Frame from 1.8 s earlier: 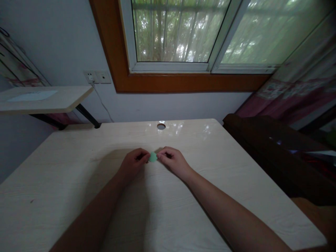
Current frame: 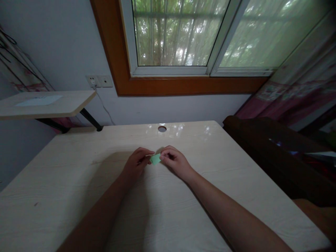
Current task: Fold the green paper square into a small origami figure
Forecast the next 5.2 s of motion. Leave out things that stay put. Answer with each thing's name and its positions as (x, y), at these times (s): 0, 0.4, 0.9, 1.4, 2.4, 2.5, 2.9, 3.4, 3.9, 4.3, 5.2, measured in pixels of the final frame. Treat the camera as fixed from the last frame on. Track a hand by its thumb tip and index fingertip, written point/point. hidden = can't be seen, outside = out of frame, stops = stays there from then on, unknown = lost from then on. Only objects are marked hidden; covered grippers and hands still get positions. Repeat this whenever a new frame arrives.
left hand: (149, 158)/(154, 156) (153, 163)/(155, 166) (155, 166)/(155, 168) (154, 165)/(153, 166) (151, 162)/(147, 165) (151, 162)/(148, 165) (152, 162)/(148, 165) (152, 158)/(147, 162) (150, 158)/(147, 157) (149, 157)/(148, 156) (148, 155)/(150, 155)
right hand: (162, 156)/(161, 158) (163, 154)/(163, 155) (161, 157)/(161, 157) (161, 156)/(162, 158) (153, 171)/(158, 162) (154, 170)/(158, 162) (155, 169)/(159, 160) (162, 159)/(160, 154) (162, 158)/(161, 153) (162, 158)/(160, 155) (165, 158)/(158, 160)

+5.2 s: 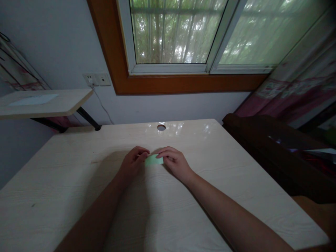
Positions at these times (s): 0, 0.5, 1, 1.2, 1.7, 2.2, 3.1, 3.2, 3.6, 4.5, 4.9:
left hand: (146, 154)/(149, 154) (150, 158)/(150, 150) (149, 159)/(148, 153) (150, 160)/(149, 153) stops
right hand: (164, 157)/(157, 159) (166, 156)/(158, 157) (161, 159)/(157, 154) (159, 158)/(157, 151) (160, 157)/(158, 153) (160, 157)/(160, 151) (158, 159)/(157, 155) (158, 159)/(157, 156) (160, 157)/(157, 154) (159, 160)/(155, 159) (159, 160)/(156, 161)

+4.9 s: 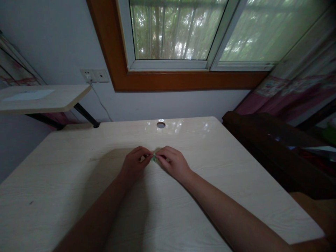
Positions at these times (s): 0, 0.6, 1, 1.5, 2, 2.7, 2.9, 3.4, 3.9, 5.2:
right hand: (158, 157)/(155, 158) (158, 158)/(157, 159) (158, 156)/(157, 157) (157, 157)/(157, 157) (156, 157)/(157, 156) (157, 156)/(157, 153) (157, 157)/(157, 153) (157, 157)/(158, 150) stops

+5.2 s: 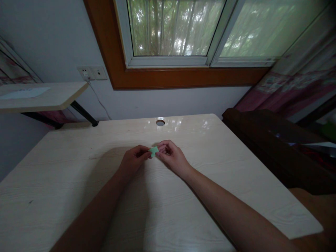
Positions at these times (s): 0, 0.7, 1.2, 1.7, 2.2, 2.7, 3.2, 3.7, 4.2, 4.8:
right hand: (157, 154)/(158, 147) (156, 154)/(155, 155) (158, 151)/(157, 152) (158, 152)/(157, 152) (155, 154)/(154, 154) (156, 153)/(155, 154) (157, 154)/(155, 154) (157, 154)/(156, 156) stops

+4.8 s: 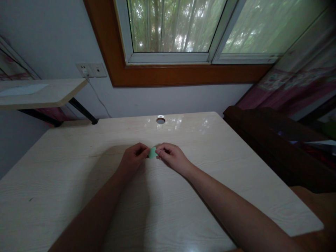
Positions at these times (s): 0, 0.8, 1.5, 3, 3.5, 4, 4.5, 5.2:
right hand: (157, 151)/(156, 154) (154, 157)/(152, 156) (158, 152)/(158, 155) (157, 151)/(157, 155) (157, 150)/(156, 154) (155, 154)/(154, 157) (155, 152)/(155, 156) (157, 151)/(156, 152)

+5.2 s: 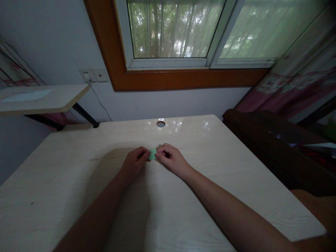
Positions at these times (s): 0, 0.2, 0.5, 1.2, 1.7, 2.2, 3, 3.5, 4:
left hand: (150, 153)/(150, 158) (153, 157)/(152, 162) (153, 155)/(152, 160) (150, 153)/(149, 156) (146, 150)/(147, 152) (152, 155)/(151, 151) (149, 152)/(149, 147) (151, 155)/(151, 148) (150, 154)/(151, 148)

